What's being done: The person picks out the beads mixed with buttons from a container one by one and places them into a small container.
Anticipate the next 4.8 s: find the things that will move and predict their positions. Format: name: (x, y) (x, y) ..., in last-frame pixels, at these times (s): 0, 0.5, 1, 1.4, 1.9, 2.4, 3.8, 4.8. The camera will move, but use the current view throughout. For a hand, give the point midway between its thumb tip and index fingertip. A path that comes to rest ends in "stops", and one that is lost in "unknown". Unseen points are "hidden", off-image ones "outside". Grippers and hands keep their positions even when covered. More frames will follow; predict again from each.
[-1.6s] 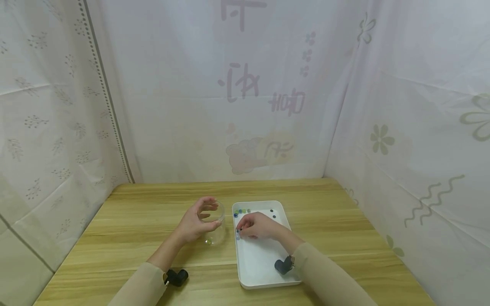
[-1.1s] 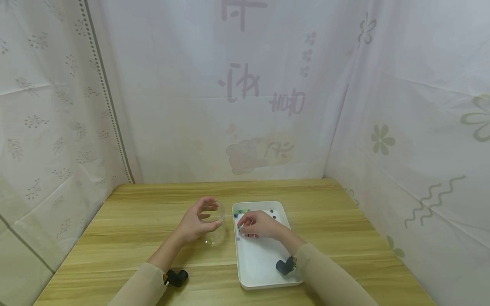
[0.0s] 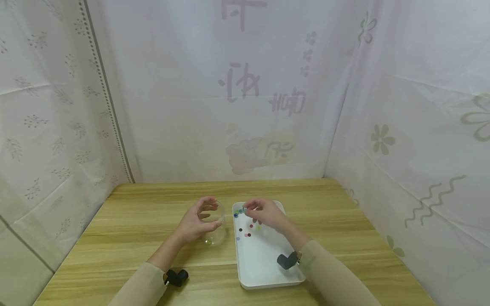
blue-green glass bead: (244, 208) (243, 205) (237, 204) (232, 202) (223, 199) (218, 199) hidden hidden
right hand: (253, 212) (251, 209) (245, 207) (240, 205) (231, 202) (225, 202) (225, 199) (250, 197)

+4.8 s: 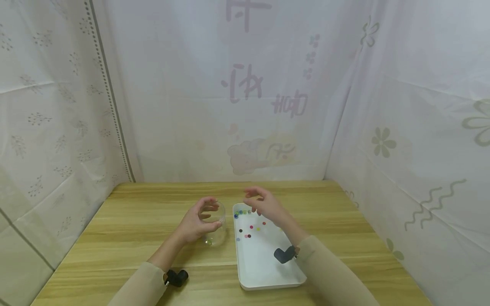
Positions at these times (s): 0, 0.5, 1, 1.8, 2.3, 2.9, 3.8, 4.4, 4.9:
right hand: (251, 197) (257, 199) (251, 204) (245, 216) (245, 218) (246, 222) (245, 223) (245, 223) (246, 219)

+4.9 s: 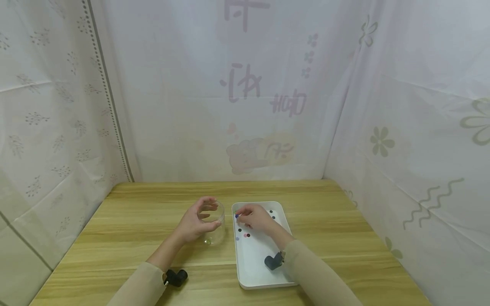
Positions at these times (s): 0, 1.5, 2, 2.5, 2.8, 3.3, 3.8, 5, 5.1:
dark blue bead: (237, 216) (245, 197) (240, 195) (233, 194) (229, 193) (221, 198) (215, 201) hidden hidden
right hand: (245, 219) (252, 200) (248, 197) (241, 196) (236, 196) (228, 201) (223, 204) (232, 195) (235, 194)

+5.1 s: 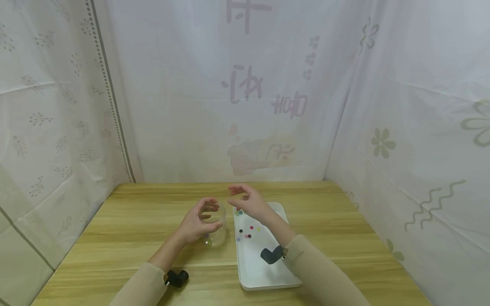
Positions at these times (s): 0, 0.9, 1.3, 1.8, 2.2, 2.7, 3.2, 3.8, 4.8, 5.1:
right hand: (236, 195) (255, 197) (256, 202) (250, 208) (248, 213) (246, 216) (246, 220) stops

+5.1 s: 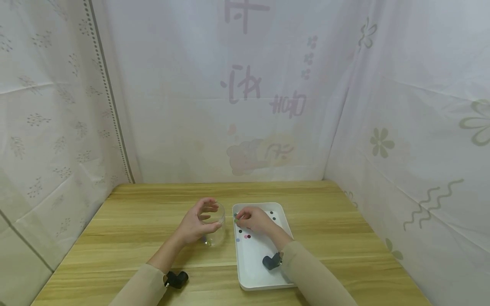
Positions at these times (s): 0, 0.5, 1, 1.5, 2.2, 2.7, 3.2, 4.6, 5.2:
pale green glass bead: (237, 219) (239, 216) (242, 211) (244, 209) (243, 203) (238, 200) (230, 200) (215, 204) hidden
right hand: (245, 223) (246, 220) (251, 214) (252, 211) (251, 205) (246, 203) (238, 202) (224, 205) (228, 196)

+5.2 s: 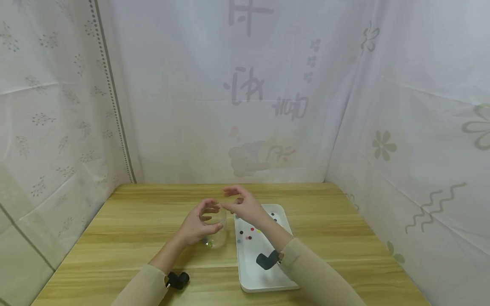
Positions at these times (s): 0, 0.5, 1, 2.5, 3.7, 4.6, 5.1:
right hand: (230, 197) (241, 195) (249, 197) (249, 212) (246, 221) stops

